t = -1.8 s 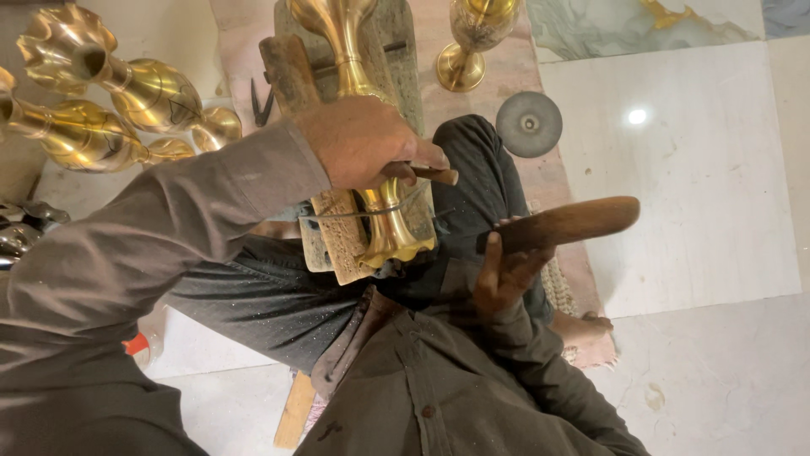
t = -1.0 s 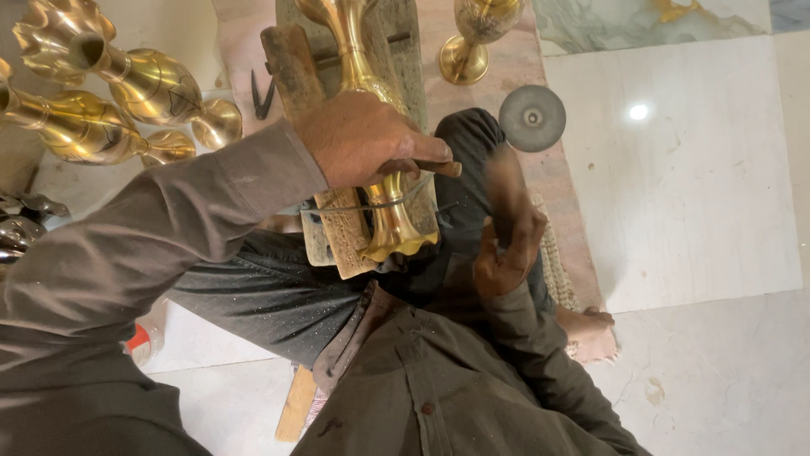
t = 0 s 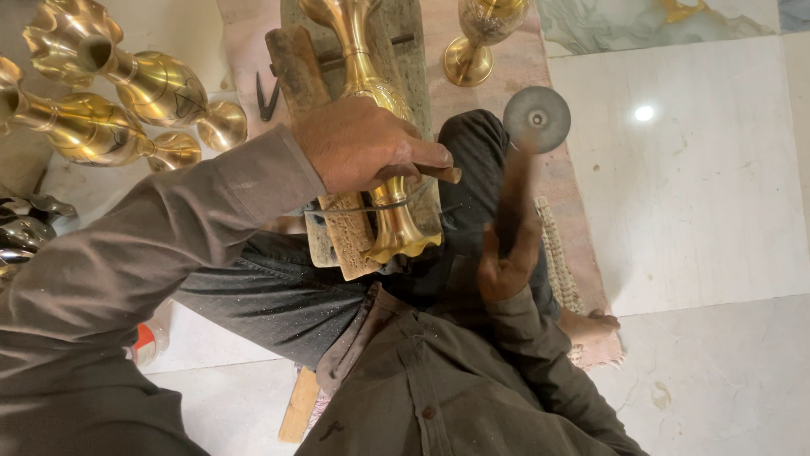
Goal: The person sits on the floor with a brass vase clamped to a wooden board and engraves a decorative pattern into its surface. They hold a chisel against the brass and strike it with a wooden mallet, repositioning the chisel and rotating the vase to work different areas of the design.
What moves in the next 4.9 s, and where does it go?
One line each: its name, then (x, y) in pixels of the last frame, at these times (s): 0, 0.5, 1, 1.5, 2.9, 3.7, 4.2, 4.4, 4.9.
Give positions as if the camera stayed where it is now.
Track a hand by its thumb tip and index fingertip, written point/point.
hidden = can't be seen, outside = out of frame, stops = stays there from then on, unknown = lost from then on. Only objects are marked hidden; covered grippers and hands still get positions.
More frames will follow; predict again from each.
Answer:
wooden mallet stick: (514, 200) (484, 176) (462, 163) (474, 182) (489, 178) (543, 191) (502, 178) (464, 191) (494, 170)
small engraving chisel: (430, 171) (435, 165) (349, 146) (439, 145) (449, 153) (449, 162) stops
left hand: (412, 170)/(452, 159) (409, 161)/(456, 156) (386, 155)/(384, 124) (427, 160)/(457, 130) (424, 154)/(468, 142) (419, 149)/(465, 150) (426, 154)/(467, 151) (428, 158)/(468, 145) (425, 153)/(466, 152)
right hand: (492, 226)/(527, 190) (491, 229)/(513, 184) (479, 216)/(491, 167) (471, 222)/(490, 174) (476, 234)/(498, 185) (486, 225)/(530, 187) (472, 231)/(504, 182) (460, 236)/(482, 186) (475, 226)/(510, 185)

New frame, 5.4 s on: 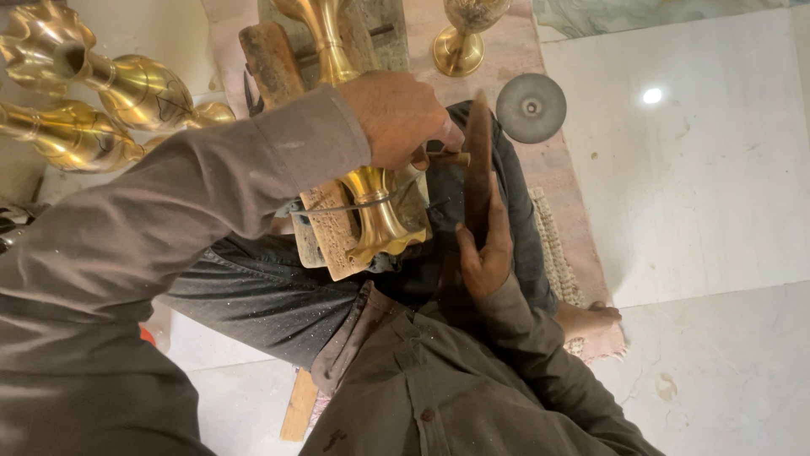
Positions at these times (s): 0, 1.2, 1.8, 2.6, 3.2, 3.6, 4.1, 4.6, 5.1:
wooden mallet stick: (477, 167) (475, 166) (528, 169) (481, 172) (473, 175) (459, 189) (487, 187) (453, 181) (441, 165)
small engraving chisel: (442, 157) (441, 162) (444, 157) (445, 163) (445, 158) (440, 151) (438, 161) (392, 76) (265, 161)
left hand: (412, 150)/(459, 148) (414, 164)/(454, 154) (424, 160)/(455, 151) (422, 172)/(445, 156) (418, 165)/(456, 149) (417, 149)/(457, 142) (410, 155)/(450, 153) (410, 101)/(438, 56) (281, 150)/(274, 139)
right hand: (461, 228)/(491, 177) (458, 231)/(487, 181) (471, 222)/(522, 182) (453, 232)/(493, 187) (447, 235)/(478, 184) (454, 236)/(476, 183) (466, 229)/(517, 193) (456, 235)/(479, 182) (462, 224)/(467, 167)

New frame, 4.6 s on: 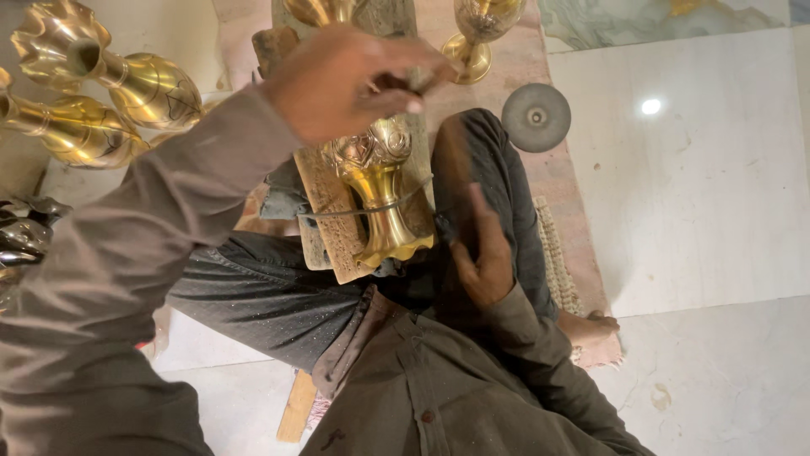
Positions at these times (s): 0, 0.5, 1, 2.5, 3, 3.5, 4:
wooden mallet stick: (458, 187) (446, 172) (455, 209) (495, 198) (498, 137) (470, 111) (475, 25)
small engraving chisel: (402, 84) (273, 163) (342, 228) (332, 229) (358, 159) (391, 138) (394, 134)
left hand: (420, 109)/(449, 66) (289, 152)/(282, 141) (345, 226)/(339, 215) (335, 225)/(326, 212) (378, 162)/(367, 130) (404, 151)/(397, 100) (404, 152)/(394, 104)
right hand: (459, 241)/(484, 189) (465, 230)/(472, 174) (443, 273)/(443, 231) (482, 250)/(493, 221) (481, 202)/(493, 174) (497, 154)/(515, 131) (480, 117)/(484, 106)

